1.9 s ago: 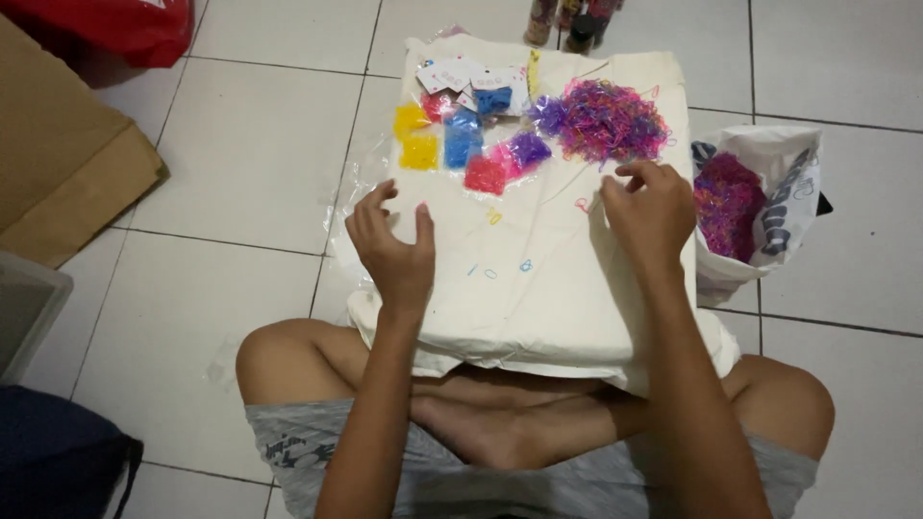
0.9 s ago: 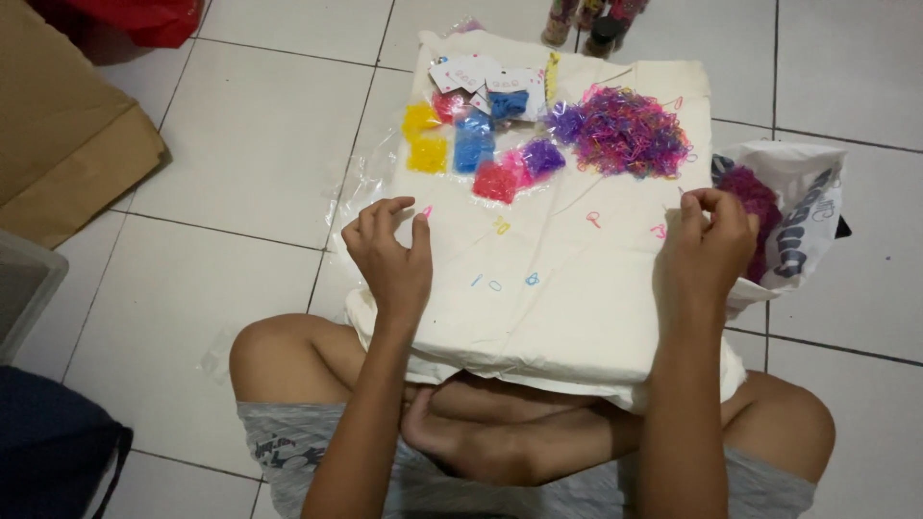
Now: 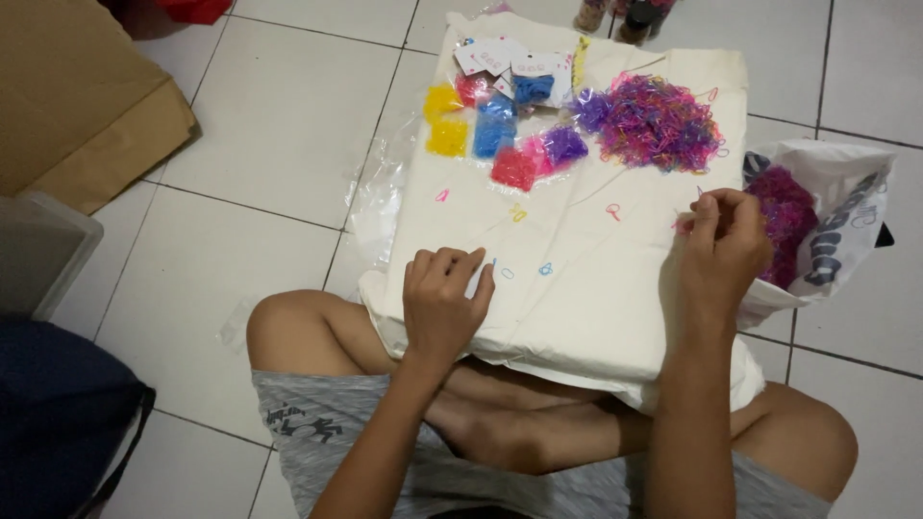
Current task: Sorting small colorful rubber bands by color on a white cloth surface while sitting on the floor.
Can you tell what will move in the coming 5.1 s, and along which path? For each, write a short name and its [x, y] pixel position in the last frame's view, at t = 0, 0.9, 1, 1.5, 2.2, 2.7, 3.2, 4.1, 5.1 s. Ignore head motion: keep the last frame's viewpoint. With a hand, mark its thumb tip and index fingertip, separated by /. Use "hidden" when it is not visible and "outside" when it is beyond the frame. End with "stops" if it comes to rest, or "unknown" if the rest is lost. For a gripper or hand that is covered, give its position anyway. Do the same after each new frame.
purple rubber band: [699, 190] [696, 190] [695, 190] [688, 192] [663, 199] [655, 202] [632, 237] [593, 293] [593, 293]
left hand: [484, 267]/[482, 251] [495, 285]/[505, 274] [493, 278]/[498, 257] [443, 209]/[427, 179] [523, 263]/[533, 249] [533, 276]/[532, 278] [452, 240]/[447, 221] [432, 242]/[419, 219] [439, 243]/[413, 220]
right hand: [704, 203]/[706, 199] [737, 203]/[734, 200] [703, 204]/[702, 200] [698, 201]/[693, 205] [671, 204]/[667, 211] [667, 204]/[664, 214] [684, 216]/[680, 217] [651, 269]/[641, 279] [676, 223]/[674, 206]

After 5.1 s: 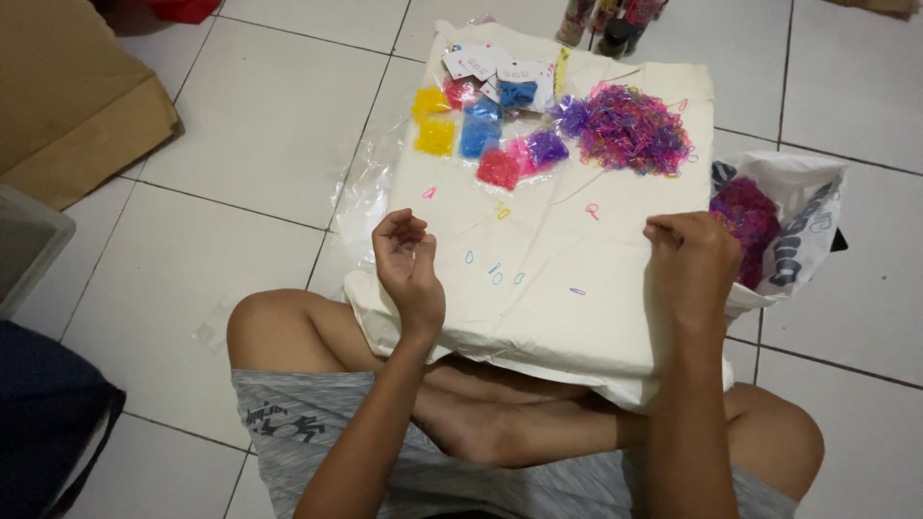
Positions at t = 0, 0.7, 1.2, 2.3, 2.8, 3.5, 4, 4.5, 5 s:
pink rubber band: hidden [638, 236] [623, 243] hidden hidden [443, 184] stops
left hand: [434, 236]/[409, 212] [440, 235]/[417, 211] [516, 254]/[516, 236] [566, 204]/[567, 213] [456, 186]/[448, 185] [419, 175]/[421, 159] [539, 281]/[493, 242] [499, 265]/[500, 256] [509, 282]/[495, 257]
right hand: [657, 222]/[655, 206] [641, 225]/[642, 238] [628, 240]/[627, 245] [620, 258]/[626, 239] [621, 231]/[624, 235] [660, 225]/[652, 213] [651, 227]/[651, 212] [647, 226]/[652, 211] [659, 224]/[659, 212]

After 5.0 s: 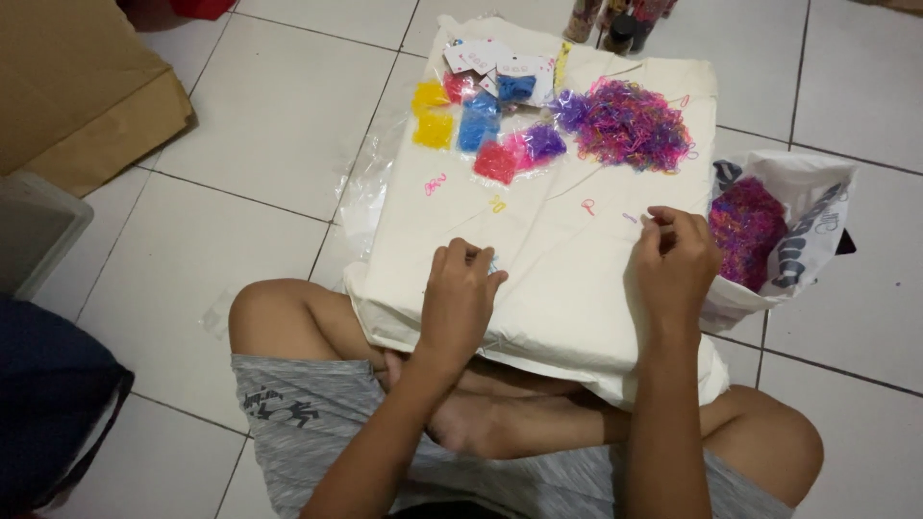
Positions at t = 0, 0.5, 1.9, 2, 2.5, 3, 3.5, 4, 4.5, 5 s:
purple rubber band: hidden hidden [684, 171] [682, 173] [663, 207] stops
left hand: [503, 278]/[489, 252] [504, 270]/[506, 256] [479, 215]/[468, 190] stops
right hand: [654, 224]/[655, 213] [656, 221]/[656, 217] [688, 190]/[689, 184] [689, 190]/[689, 187] [680, 203]/[678, 194] [690, 184]/[690, 182] [683, 200]/[678, 199] [700, 177]/[692, 169] [683, 187]/[675, 185] [693, 193]/[688, 191]

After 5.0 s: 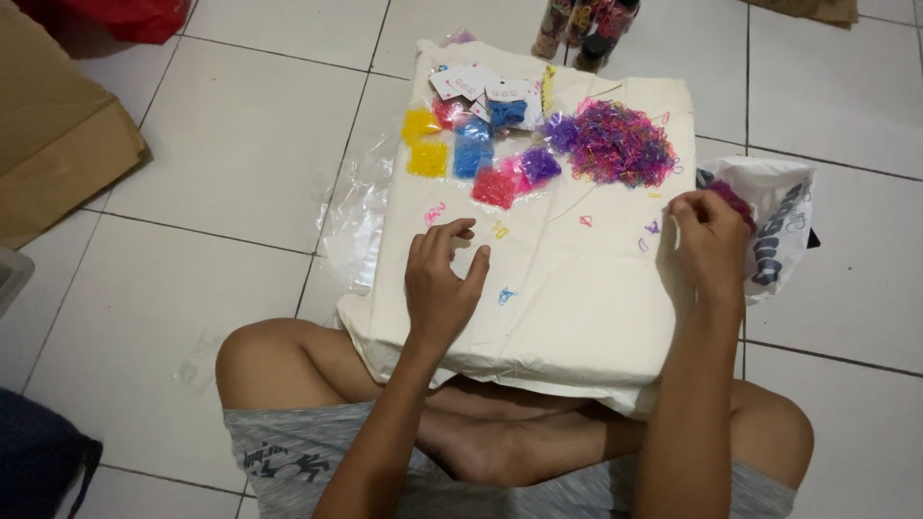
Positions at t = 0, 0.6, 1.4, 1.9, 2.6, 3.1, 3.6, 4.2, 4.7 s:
right hand: [680, 208]/[673, 205] [686, 176]/[685, 172] [679, 186]/[680, 186] [675, 218]/[675, 214] [647, 237]/[658, 212] [613, 233]/[634, 213] [647, 220]/[646, 217] [623, 181]/[626, 176] [598, 175]/[614, 156]

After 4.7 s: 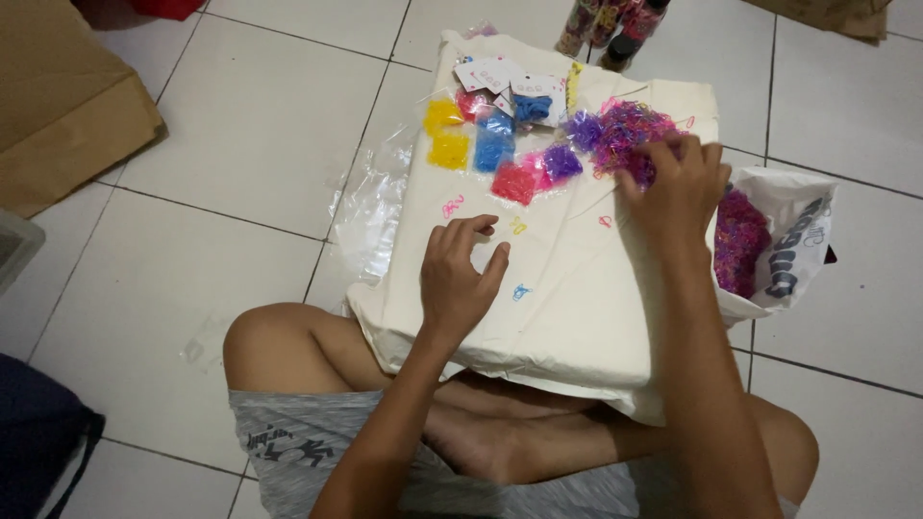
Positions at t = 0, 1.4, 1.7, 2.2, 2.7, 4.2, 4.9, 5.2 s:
pink rubber band: hidden hidden hidden hidden [608, 212] [568, 263] [548, 282] [549, 283]
left hand: [505, 244]/[496, 222] [501, 245]/[494, 224] [500, 246]/[493, 225] [501, 247]/[494, 226] [500, 247]/[494, 226] [460, 239]/[455, 235] [546, 283]/[545, 270] [547, 282]/[541, 276]
right hand: [619, 176]/[638, 157] [670, 162]/[677, 152] [661, 170]/[673, 159] [644, 182]/[652, 169] [635, 195]/[634, 186] [577, 263]/[574, 265] [556, 284]/[555, 280] [552, 283]/[552, 280]

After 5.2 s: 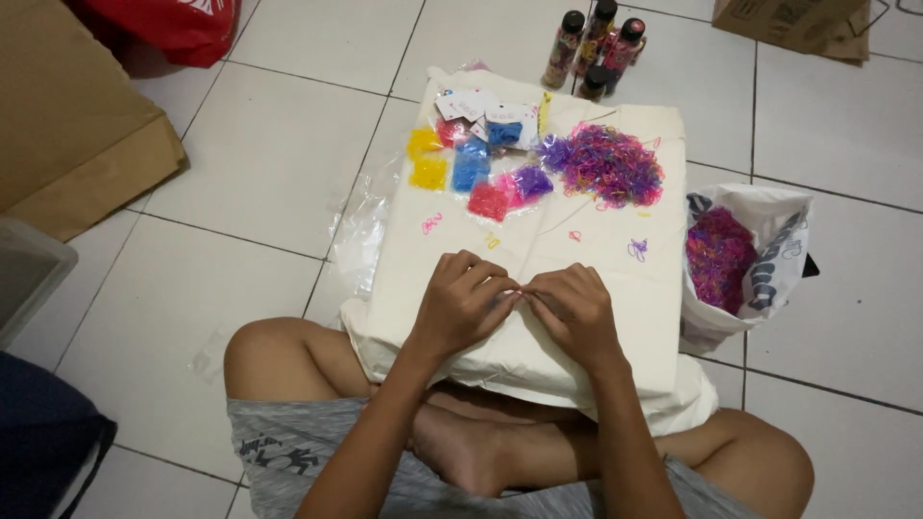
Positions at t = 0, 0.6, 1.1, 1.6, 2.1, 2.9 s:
pink rubber band: [521, 293] [476, 252] [442, 221] stops
left hand: [519, 291]/[513, 286] [449, 235]/[448, 234] [417, 216]/[419, 210] [393, 200]/[374, 175] [330, 242]/[304, 219] [433, 243]/[423, 230]
right hand: [526, 293]/[524, 290] [539, 279]/[537, 275] [539, 279]/[537, 277] [540, 280]/[537, 280] [557, 269]/[555, 263] [600, 200]/[601, 205]

